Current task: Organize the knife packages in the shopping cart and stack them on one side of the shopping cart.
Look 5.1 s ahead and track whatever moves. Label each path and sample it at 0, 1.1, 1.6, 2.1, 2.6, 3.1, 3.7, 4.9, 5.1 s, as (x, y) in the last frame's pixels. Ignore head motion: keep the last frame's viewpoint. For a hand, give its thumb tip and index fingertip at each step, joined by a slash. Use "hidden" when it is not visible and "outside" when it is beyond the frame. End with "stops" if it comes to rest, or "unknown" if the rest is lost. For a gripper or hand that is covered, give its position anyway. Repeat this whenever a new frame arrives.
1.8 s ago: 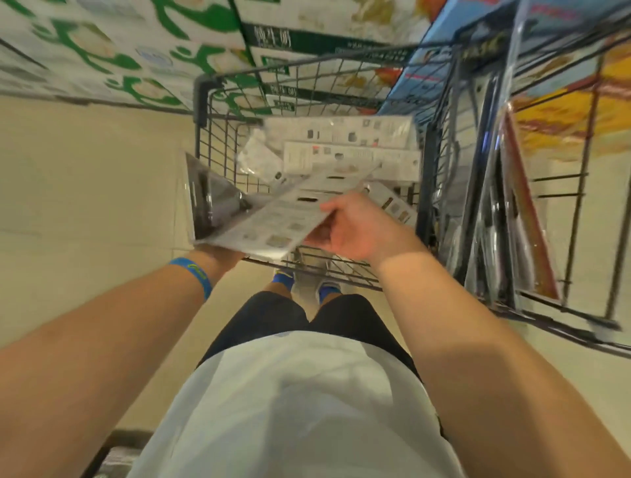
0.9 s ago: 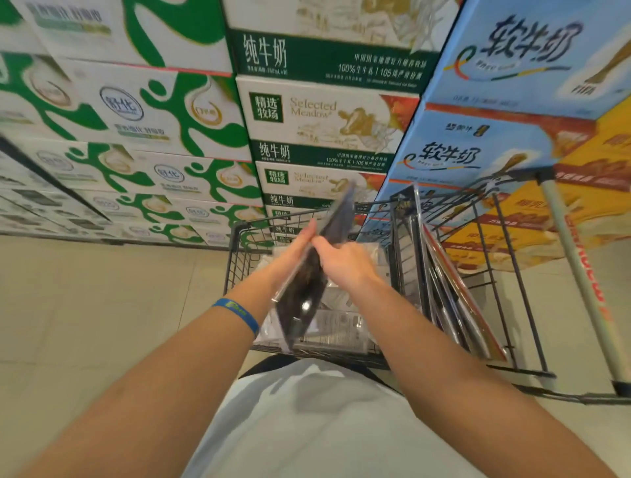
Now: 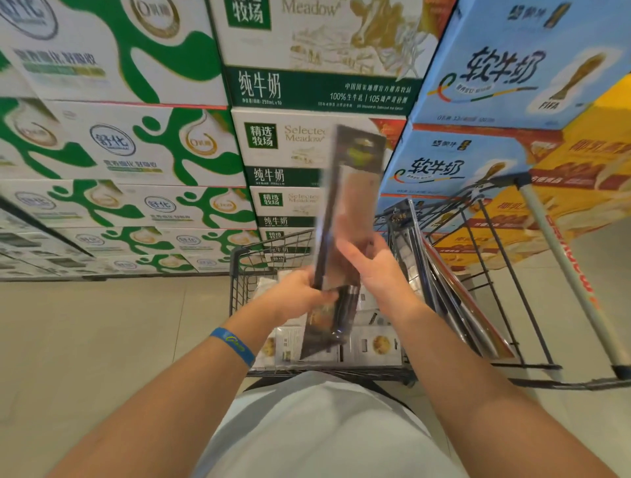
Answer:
black cleaver package with gold lettering: (335, 241) (236, 341) (234, 335) (245, 327) (247, 331) (229, 345) (226, 339) (228, 336) (230, 337)
black cleaver package with gold lettering: (345, 237) (242, 343) (239, 335) (248, 328) (251, 331) (235, 344) (229, 340) (232, 336) (234, 338)
black cleaver package with gold lettering: (350, 345) (350, 345) (332, 344) (323, 341) (290, 327) (256, 332) (236, 340) stops
black cleaver package with gold lettering: hidden hidden hidden hidden hidden (310, 335) (310, 335) (322, 337) (318, 335)
left hand: (337, 299)/(339, 288) (227, 308)/(225, 295) (225, 306)/(226, 298) (236, 305)/(240, 301) (243, 307)/(247, 288) (218, 315)/(222, 310) (223, 310)/(221, 302) (219, 314)/(203, 290) (224, 316)/(209, 286)
right hand: (336, 243)/(348, 235) (252, 311)/(241, 330) (371, 333)/(388, 329) (366, 331)/(385, 331) (320, 318)/(319, 317) (249, 331)/(252, 332) (248, 327)/(240, 325) (360, 340)/(362, 337) (360, 334)/(358, 328)

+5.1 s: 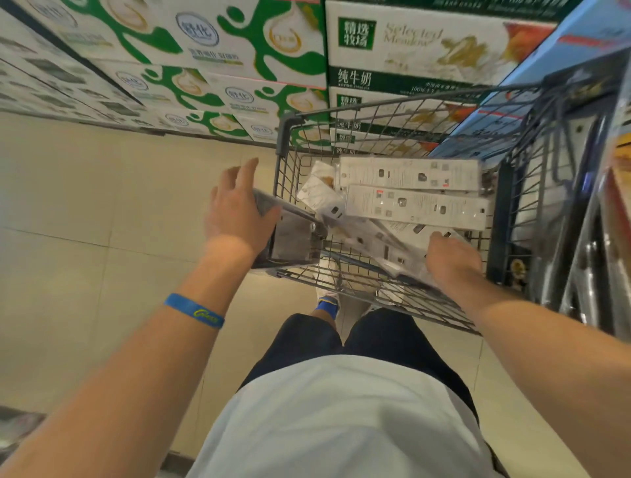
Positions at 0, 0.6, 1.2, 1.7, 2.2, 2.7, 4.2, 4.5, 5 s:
black cleaver package with gold lettering: (280, 231) (269, 221) stops
black cleaver package with gold lettering: (284, 233) (274, 223) stops
black cleaver package with gold lettering: (291, 235) (280, 227) stops
black cleaver package with gold lettering: (385, 246) (380, 245) (395, 194) (361, 146) (392, 88) (577, 237) (277, 226) (297, 232) (297, 232)
white and yellow knife package: hidden (364, 234) (364, 234) (364, 234) (364, 234) (364, 234) (364, 234) (361, 233) (349, 229)
left hand: (274, 206)/(257, 163) (317, 263)/(315, 245) (332, 255)/(317, 244) (366, 126)/(379, 155) (405, 123)/(404, 128) (468, 219)/(482, 209) (323, 239)/(322, 223) (364, 247)/(365, 252) (349, 229)/(353, 233)
right hand: (438, 256)/(437, 248) (425, 264)/(430, 264) (430, 215)/(428, 231) (398, 246)/(398, 205) (459, 231)/(448, 202) outside/(463, 49) (367, 249)/(364, 267) (377, 244)/(379, 233) (373, 237)/(379, 239)

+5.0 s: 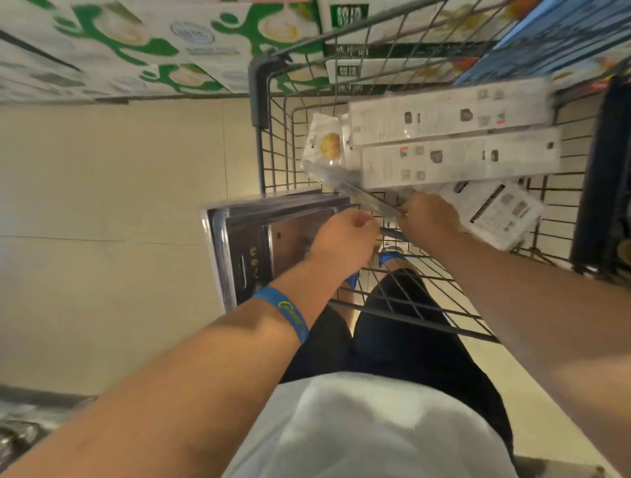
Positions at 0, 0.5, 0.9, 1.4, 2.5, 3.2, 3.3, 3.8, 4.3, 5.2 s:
white and yellow knife package: (367, 199) (447, 220) (474, 202) (421, 201) (399, 127) stops
white and yellow knife package: (458, 158) (458, 158) (458, 158) (458, 158) (423, 185) (422, 181) (404, 155) (442, 151) (427, 237) (404, 112)
left hand: (373, 220)/(380, 224) (361, 228)/(365, 221) (319, 250)/(322, 214) (322, 285)/(313, 216) (382, 221)/(370, 220) (373, 161)/(383, 161) (369, 147)/(374, 146) (359, 175)/(388, 183) (381, 162)/(400, 180) (404, 205)/(388, 187)
right hand: (402, 213)/(409, 213) (496, 269)/(496, 267) (536, 259)/(537, 244) (500, 266)/(498, 224) (406, 183)/(423, 149) (405, 193)/(398, 164) (398, 185)/(406, 157) (458, 143)/(433, 149) (396, 196)/(397, 211) (436, 113)/(455, 105)

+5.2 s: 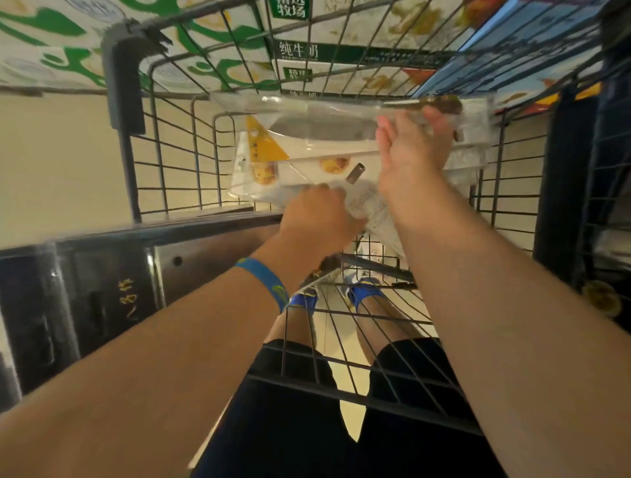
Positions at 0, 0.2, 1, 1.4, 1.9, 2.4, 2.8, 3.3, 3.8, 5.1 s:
black cleaver package with gold lettering: (173, 286) (161, 286) (156, 264) (161, 263) (176, 291) (189, 300) stops
white and yellow knife package: (355, 116) (358, 119) (347, 129) stops
black cleaver package with gold seal: (385, 202) (385, 202) (370, 207) (374, 210) (376, 216) (304, 217) hidden hidden hidden outside
left hand: (356, 227)/(338, 205) (295, 262)/(295, 226) (269, 261)/(252, 233) (278, 259)/(261, 233) (329, 265)/(327, 246) (329, 291)/(320, 276) (354, 217)/(315, 155) unknown
right hand: (392, 119)/(413, 111) (394, 117)/(394, 126) (347, 179)/(366, 175) (345, 232)/(377, 175) (357, 222)/(368, 188) (365, 222)/(332, 191) (517, 211)/(527, 152) unknown

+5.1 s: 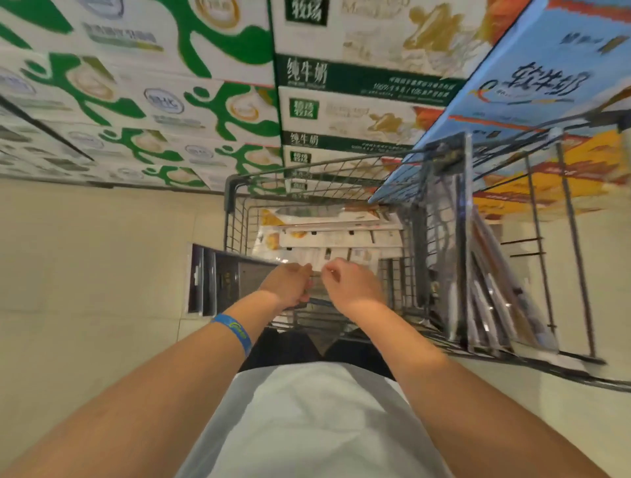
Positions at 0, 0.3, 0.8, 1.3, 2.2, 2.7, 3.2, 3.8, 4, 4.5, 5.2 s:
black cleaver package with gold seal: (317, 254) (317, 254) (320, 257) (320, 258) (336, 192) (373, 201) outside (522, 229) stops
left hand: (309, 268)/(310, 282) (311, 281)/(315, 289) (303, 296)/(289, 315) (300, 296)/(292, 314) (300, 206)/(316, 230) (374, 206)/(347, 207) (464, 241)/(449, 248) (333, 295)/(335, 300) (318, 295)/(314, 300) (316, 304)/(305, 320) (318, 305)/(312, 316)
right hand: (324, 268)/(324, 272) (335, 291)/(338, 285) (331, 277)/(331, 251) (336, 259)/(334, 257) (360, 256)/(351, 241) (392, 203)/(392, 213) outside (510, 209)/(500, 196) (368, 257)/(357, 255) (344, 267)/(342, 277) (350, 234)/(352, 241)

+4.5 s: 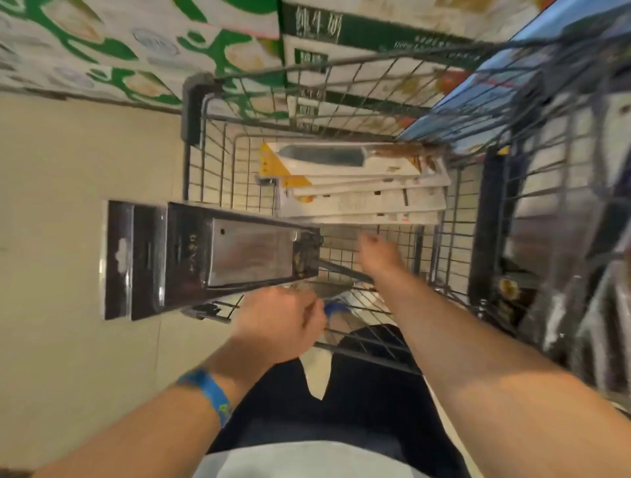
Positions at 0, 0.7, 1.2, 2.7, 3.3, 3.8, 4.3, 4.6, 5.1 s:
black cleaver package with gold seal: (360, 201) (363, 180) (375, 174) hidden hidden outside outside hidden hidden
left hand: (320, 301)/(303, 317) (323, 303)/(313, 311) (328, 302)/(321, 309) unknown
right hand: (362, 235)/(357, 246) (374, 187)/(375, 196) (386, 165)/(387, 178) unknown

